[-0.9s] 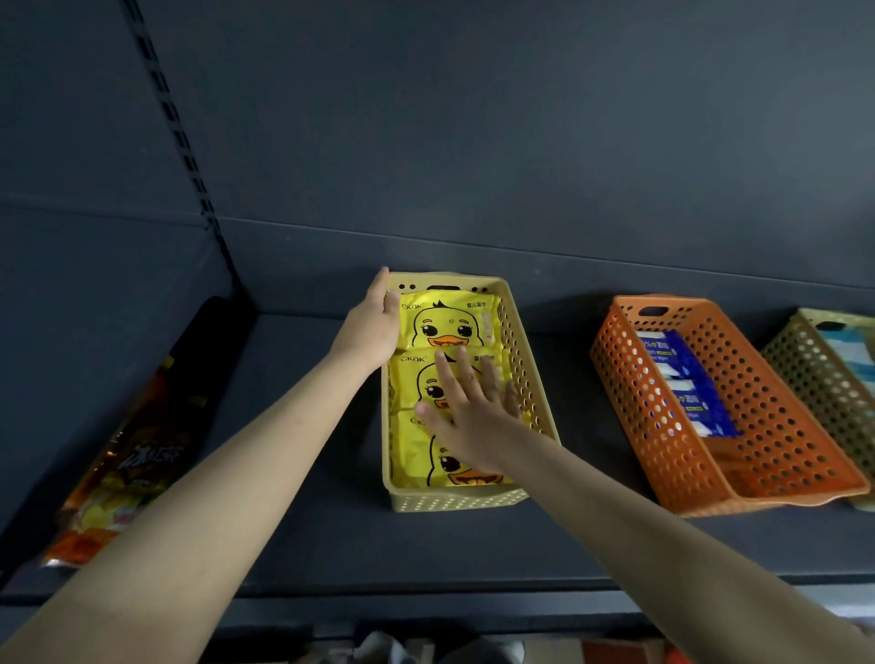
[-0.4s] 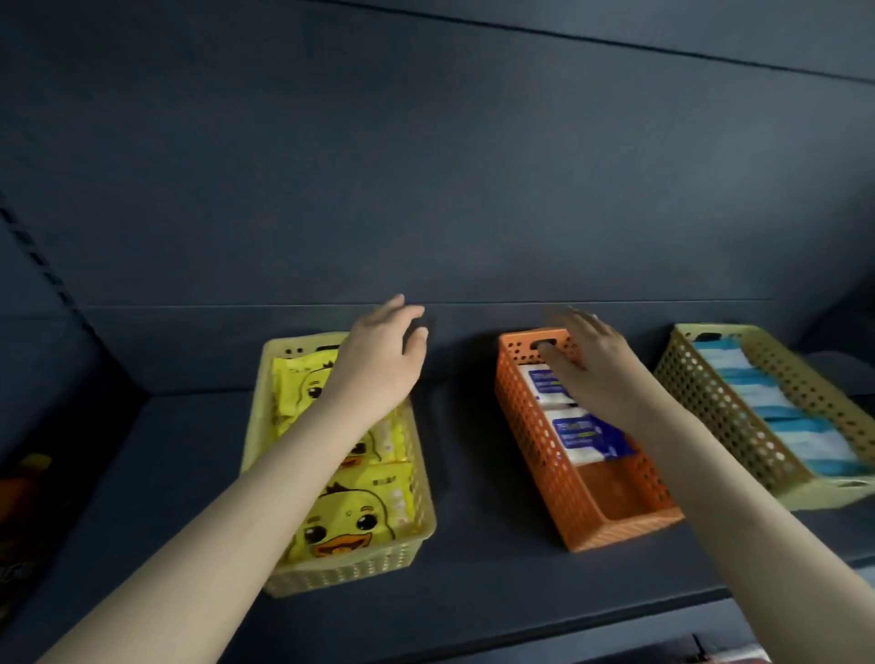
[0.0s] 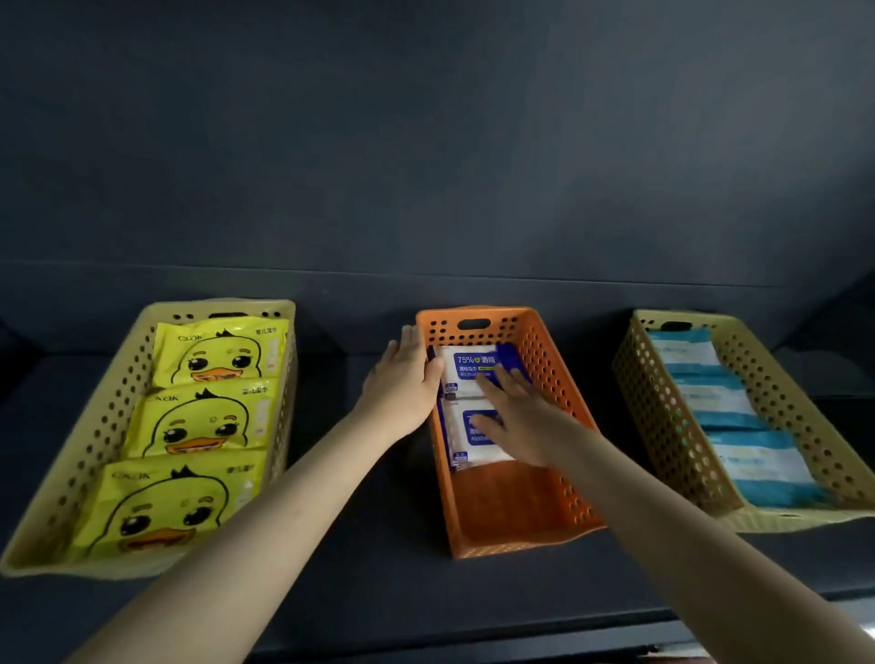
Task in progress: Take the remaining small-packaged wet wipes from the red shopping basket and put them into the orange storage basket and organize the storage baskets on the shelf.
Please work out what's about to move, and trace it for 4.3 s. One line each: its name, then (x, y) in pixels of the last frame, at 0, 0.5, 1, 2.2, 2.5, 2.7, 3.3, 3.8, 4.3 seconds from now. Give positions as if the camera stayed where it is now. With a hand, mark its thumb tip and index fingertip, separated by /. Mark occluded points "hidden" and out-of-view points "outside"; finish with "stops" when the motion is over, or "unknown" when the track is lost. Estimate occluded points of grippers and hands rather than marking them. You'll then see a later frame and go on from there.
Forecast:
blue and white alcohol wipes pack: (477, 430) (477, 430) (477, 430) (478, 428) (477, 426) (476, 426) (476, 423) (493, 420) (493, 420)
left hand: (443, 353)/(422, 320) (435, 359)/(412, 321) (437, 358)/(414, 322) (436, 355)/(416, 320) (438, 356)/(416, 318) (438, 355)/(415, 318) (439, 357)/(418, 318) (549, 318)/(523, 282) (680, 366)/(651, 331)
right hand: (473, 413)/(479, 365) (492, 384)/(500, 381) (488, 362)/(510, 350) (484, 458)/(457, 392) (479, 454)/(456, 384) (473, 452)/(454, 381) (470, 455)/(452, 383) (652, 381)/(642, 364) (724, 376)/(710, 373)

